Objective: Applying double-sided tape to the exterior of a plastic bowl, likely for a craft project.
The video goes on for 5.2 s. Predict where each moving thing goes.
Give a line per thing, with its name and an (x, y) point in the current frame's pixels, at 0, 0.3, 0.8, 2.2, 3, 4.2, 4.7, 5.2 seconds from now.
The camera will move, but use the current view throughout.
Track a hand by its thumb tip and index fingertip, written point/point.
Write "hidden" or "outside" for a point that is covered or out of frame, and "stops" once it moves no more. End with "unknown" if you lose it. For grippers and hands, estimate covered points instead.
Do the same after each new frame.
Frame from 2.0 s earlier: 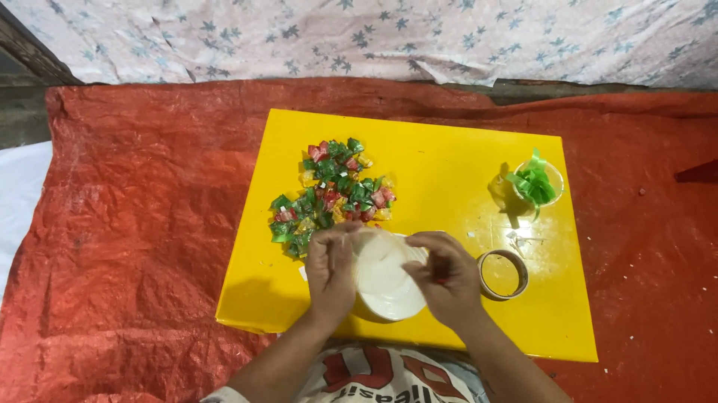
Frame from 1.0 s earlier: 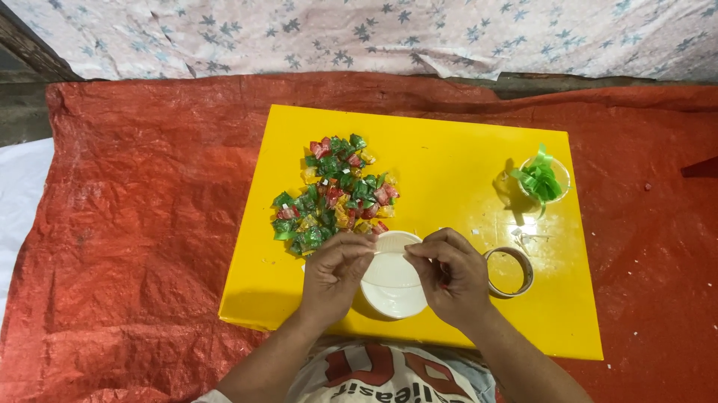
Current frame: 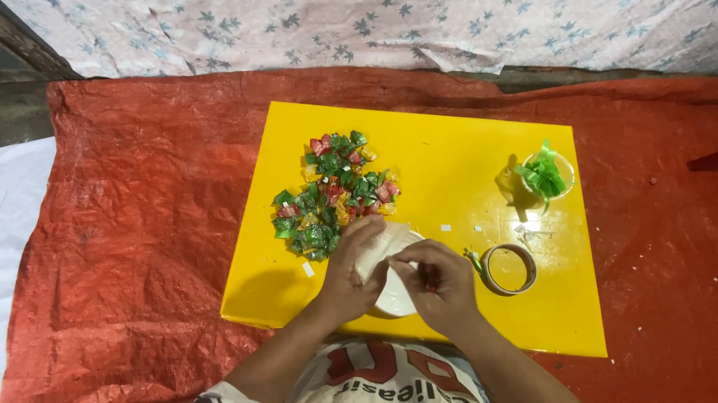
clear ribbed plastic bowl: (380, 253) (380, 250) (380, 246) (380, 265) (379, 267) (399, 269) (328, 256) (302, 249)
small red-handled snips: (431, 280) (431, 277) (434, 279) hidden hidden (450, 270) hidden hidden
left hand: (386, 260)/(385, 228) (385, 268)/(387, 233) (386, 259)/(391, 238) (396, 272)/(393, 238) (386, 275)/(387, 242) (395, 286)/(406, 242) (340, 270)/(314, 224) (308, 255)/(285, 208)
right hand: (393, 264)/(392, 265) (393, 265)/(388, 267) (405, 266)/(395, 272) (395, 262)/(391, 252) (393, 261)/(384, 248) (426, 258)/(418, 244) unknown

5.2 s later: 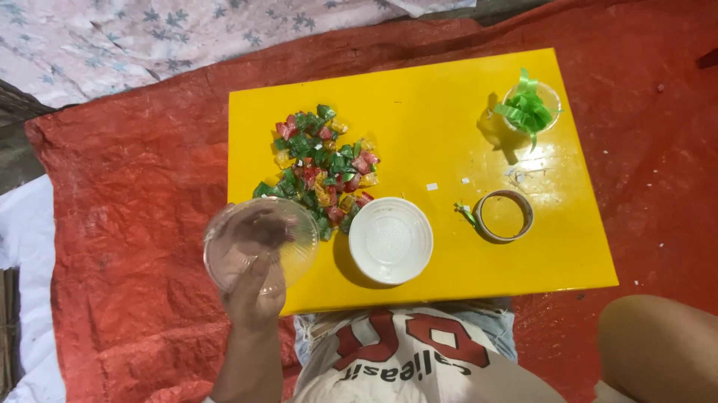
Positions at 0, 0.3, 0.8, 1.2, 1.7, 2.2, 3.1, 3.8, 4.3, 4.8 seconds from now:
clear ribbed plastic bowl: (261, 245) (262, 247) (278, 247) (293, 244) (323, 242) (342, 243) (339, 222) (346, 222) (350, 220) (322, 218)
small red-handled snips: hidden hidden hidden hidden hidden hidden (405, 253) (412, 248) (413, 257) (456, 271)
left hand: (269, 250)/(235, 207) (266, 249)/(238, 210) (283, 257)/(254, 210) (302, 255)/(270, 207) (334, 250)/(318, 212) (361, 247)/(352, 208) (333, 236)/(350, 213) (344, 229)/(363, 218) (346, 231)/(372, 216) (324, 217)/(342, 201)
right hand: (689, 180)/(695, 175) (658, 201)/(659, 196) unknown

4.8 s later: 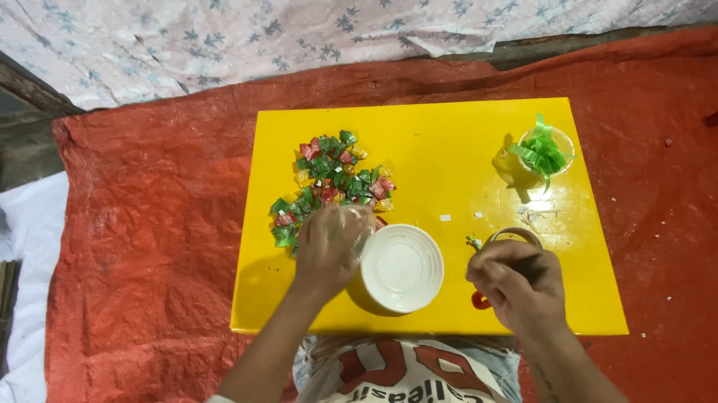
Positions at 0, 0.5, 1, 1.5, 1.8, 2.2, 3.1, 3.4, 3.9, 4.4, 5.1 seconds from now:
clear ribbed plastic bowl: (347, 235) (373, 236) (389, 267) (390, 293) (398, 333) (397, 355) (383, 296) (389, 288) (389, 286) (392, 289) (404, 326)
small red-handled snips: (481, 298) (428, 268) hidden hidden hidden hidden hidden hidden hidden hidden hidden
left hand: (348, 235)/(369, 220) (371, 252)/(398, 241) (391, 282)/(398, 246) (375, 263)/(407, 266) (397, 315)/(410, 305) (396, 346)/(407, 333) (344, 267)/(376, 260) (359, 263)/(381, 255) (374, 276)/(382, 270) (379, 278)/(381, 284) (387, 334)/(406, 260)
right hand: (470, 259)/(464, 259) (402, 257)/(397, 263) (430, 244)/(424, 244) (408, 265)/(401, 261) (410, 315)/(397, 308) (408, 352)/(402, 340) (398, 303)/(402, 265) (412, 279)/(412, 259) (408, 271)/(406, 267) (406, 283)/(403, 278) (400, 282)/(395, 274)

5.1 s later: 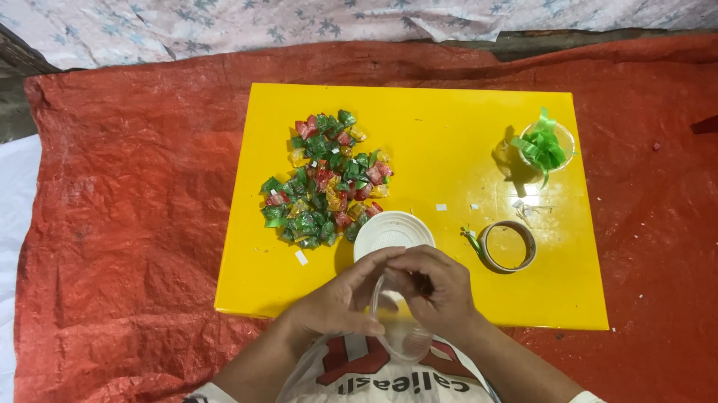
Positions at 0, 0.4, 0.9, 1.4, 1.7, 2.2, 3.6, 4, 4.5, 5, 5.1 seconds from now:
clear ribbed plastic bowl: (399, 317) (372, 261) (367, 260) (374, 257) (377, 265) (381, 255) (387, 255) (387, 256) (384, 249) (407, 239) (406, 243)
small red-handled snips: hidden hidden hidden hidden hidden hidden hidden hidden hidden (433, 293) (426, 309)
left hand: (383, 325)/(404, 250) (381, 295)/(380, 225) (374, 296)/(387, 229) (378, 290)/(388, 223) (378, 299)/(395, 233) (357, 261)/(371, 211) (369, 236)/(376, 223) (369, 236)/(373, 229) (350, 205)/(358, 225) (394, 236)/(390, 193) (379, 223)/(392, 198)
right hand: (396, 272)/(392, 264) (386, 289)/(377, 278) (385, 286)/(376, 278) (391, 276)/(386, 268) (406, 264)/(396, 256) (434, 246)/(426, 237) (414, 239)/(412, 228) (416, 249)/(421, 236) (390, 251)/(397, 212) (412, 246)/(404, 218) (405, 264)/(399, 231)

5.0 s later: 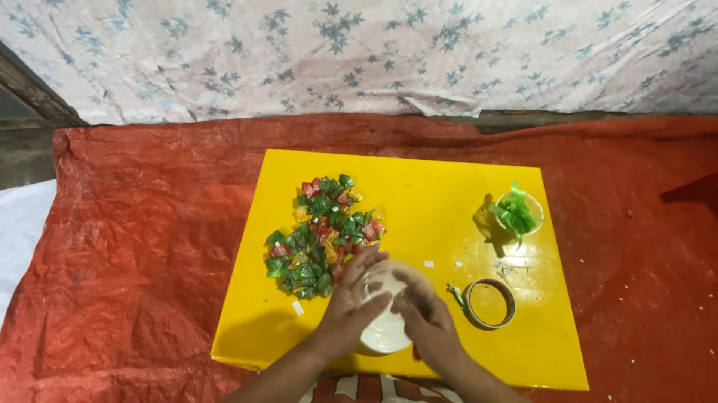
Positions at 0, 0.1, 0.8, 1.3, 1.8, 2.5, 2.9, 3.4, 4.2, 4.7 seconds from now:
clear ribbed plastic bowl: (394, 293) (394, 297) (386, 291) (392, 292) (385, 304) (382, 303) (384, 298) (381, 301) (371, 285) (373, 293)
small red-handled snips: (417, 345) (411, 360) (442, 294) (438, 294) (436, 304) (426, 311) (422, 288) (425, 284) (415, 304) (410, 316)
left hand: (383, 290)/(380, 252) (370, 277)/(382, 257) (351, 276)/(371, 257) (360, 279)/(372, 264) (364, 282)/(375, 274) (362, 280)/(366, 281) (355, 279)/(379, 261) (383, 308)/(377, 268) (389, 303)/(388, 263) (384, 311)/(386, 269)
right hand: (399, 299)/(392, 275) (393, 317)/(388, 286) (403, 305)/(415, 253) (409, 291)/(408, 258) (405, 297)/(399, 272) (400, 297)/(395, 275) (390, 288)/(377, 273) (400, 277)/(399, 263) (398, 283)/(379, 274) (390, 287)/(372, 284)

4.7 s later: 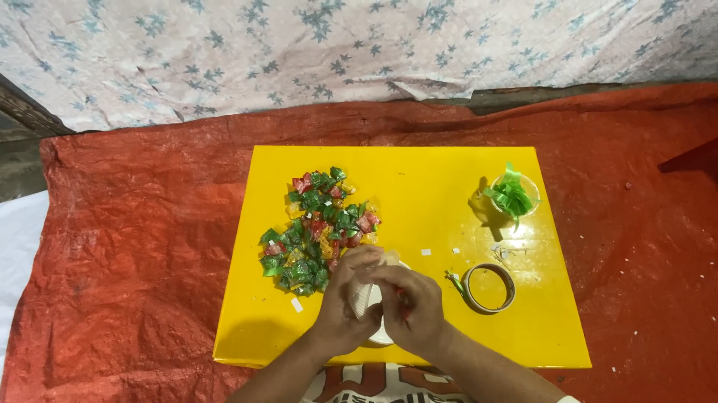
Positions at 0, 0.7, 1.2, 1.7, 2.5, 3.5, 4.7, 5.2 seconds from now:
clear ribbed plastic bowl: (367, 287) (363, 292) (362, 292) (371, 293) (373, 302) (352, 306) (395, 292) (338, 268)
small red-handled snips: (405, 308) (399, 304) (407, 298) (409, 298) (424, 282) hidden (420, 280) hidden
left hand: (380, 304)/(379, 261) (379, 301)/(380, 260) (380, 306)/(383, 266) (384, 308)/(391, 264) (348, 276)/(371, 258) (349, 270)/(373, 268) (379, 354)/(368, 244) (325, 285)/(335, 224)
right hand: (383, 280)/(364, 278) (380, 282)/(364, 280) (378, 283)/(358, 289) (394, 285)/(376, 289) (401, 275)/(392, 253) (399, 296)/(374, 266) (402, 269)/(413, 229) (401, 296)/(391, 259)

